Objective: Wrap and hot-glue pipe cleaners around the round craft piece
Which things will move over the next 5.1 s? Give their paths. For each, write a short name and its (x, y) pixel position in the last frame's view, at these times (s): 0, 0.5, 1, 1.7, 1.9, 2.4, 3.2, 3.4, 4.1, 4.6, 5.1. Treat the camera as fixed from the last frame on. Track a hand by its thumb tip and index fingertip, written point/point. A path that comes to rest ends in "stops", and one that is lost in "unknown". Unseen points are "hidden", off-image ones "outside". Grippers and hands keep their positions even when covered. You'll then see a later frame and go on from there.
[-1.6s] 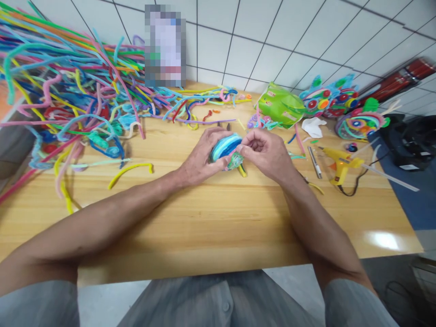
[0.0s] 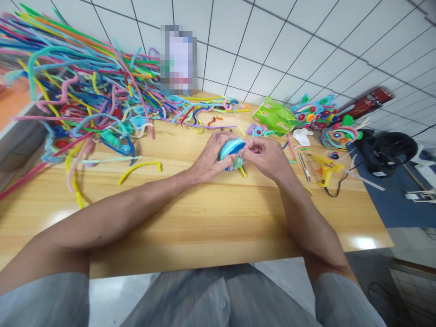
pink pipe cleaner: (240, 152) (242, 153) (240, 154) (249, 150) (250, 151) (250, 150) (250, 145) stops
yellow hot glue gun: (327, 165) (327, 165) (327, 165) (327, 165) (327, 165) (315, 162) (278, 154) stops
right hand: (241, 152)/(244, 156) (241, 155)/(244, 160) (241, 156)/(240, 159) (293, 171)/(293, 178) (339, 193)/(335, 203) unknown

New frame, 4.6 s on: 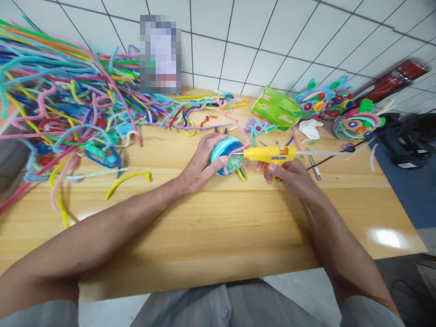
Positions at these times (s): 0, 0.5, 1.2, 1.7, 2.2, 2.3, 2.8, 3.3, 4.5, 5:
yellow hot glue gun: (273, 156) (272, 158) (271, 159) (272, 160) (272, 160) (272, 160) (272, 156) (271, 157) (272, 163) (269, 166)
right hand: (266, 165)/(265, 174) (266, 167)/(264, 176) (265, 167)/(266, 179) (264, 169)/(265, 179) (263, 169)/(264, 178) (264, 169)/(264, 178) (266, 165)/(264, 173) (265, 166)/(265, 175) (260, 171)/(261, 174) (259, 174)/(259, 172)

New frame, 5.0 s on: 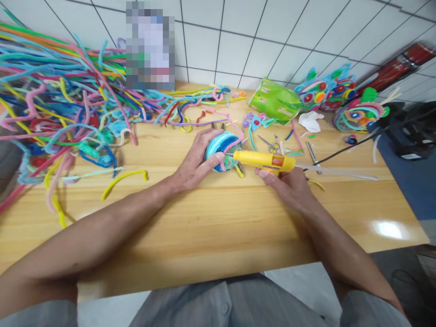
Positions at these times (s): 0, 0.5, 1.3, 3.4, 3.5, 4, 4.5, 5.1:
pink pipe cleaner: (238, 141) (239, 141) (239, 142) (243, 141) (241, 143) (235, 143) (234, 147) (233, 148)
yellow hot glue gun: (267, 161) (270, 159) (271, 159) (351, 158) (345, 158) stops
right hand: (257, 169)/(257, 168) (259, 169)/(259, 164) (259, 170)/(258, 164) (336, 171)/(346, 176) (334, 178)/(339, 179) (236, 148)/(232, 143) (240, 148)/(232, 150) (242, 149)/(228, 152)

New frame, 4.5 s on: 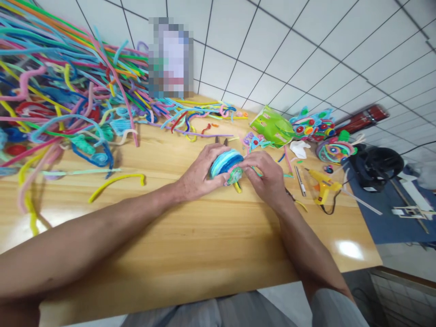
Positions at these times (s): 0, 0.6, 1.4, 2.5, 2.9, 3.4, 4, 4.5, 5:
pink pipe cleaner: (239, 164) (238, 165) (238, 165) (240, 152) (241, 151) (242, 152) (243, 153) stops
right hand: (244, 166)/(237, 167) (246, 167)/(233, 168) (244, 170)/(231, 169) (228, 179)/(228, 167) (227, 178)/(229, 167) (226, 178)/(229, 167) (226, 178)/(227, 168) (238, 174)/(233, 170) (231, 180)/(230, 168)

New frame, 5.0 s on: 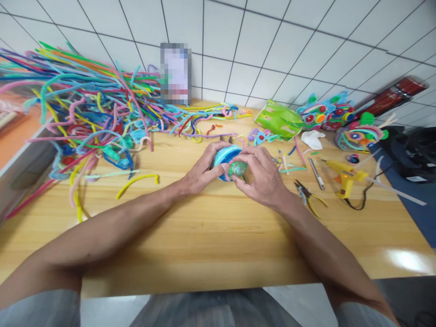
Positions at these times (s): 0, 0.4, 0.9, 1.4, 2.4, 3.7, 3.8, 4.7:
pink pipe cleaner: (243, 150) (243, 146) (241, 150) (241, 159) (238, 159) (234, 161) stops
left hand: (228, 168)/(230, 147) (231, 172)/(230, 146) (231, 165)/(227, 148) (231, 167)/(229, 149) (230, 167)/(230, 145) (225, 156)/(225, 157) (225, 156)/(226, 159) (227, 169)/(225, 151)
right hand: (235, 174)/(231, 162) (231, 175)/(230, 159) (234, 173)/(231, 161) (242, 160)/(241, 161) (241, 156)/(241, 159) (237, 159)/(239, 159) stops

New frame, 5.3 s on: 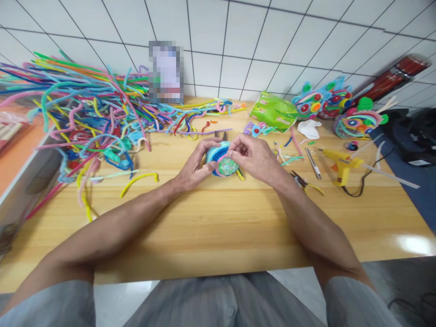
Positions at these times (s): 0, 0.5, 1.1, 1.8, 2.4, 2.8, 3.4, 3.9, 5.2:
left hand: (218, 165)/(219, 147) (220, 168)/(219, 146) (218, 167)/(220, 147) (215, 167)/(219, 143) (216, 167)/(220, 144) (216, 167)/(220, 145) (217, 169)/(222, 146) (217, 167)/(221, 146) (213, 165)/(213, 161)

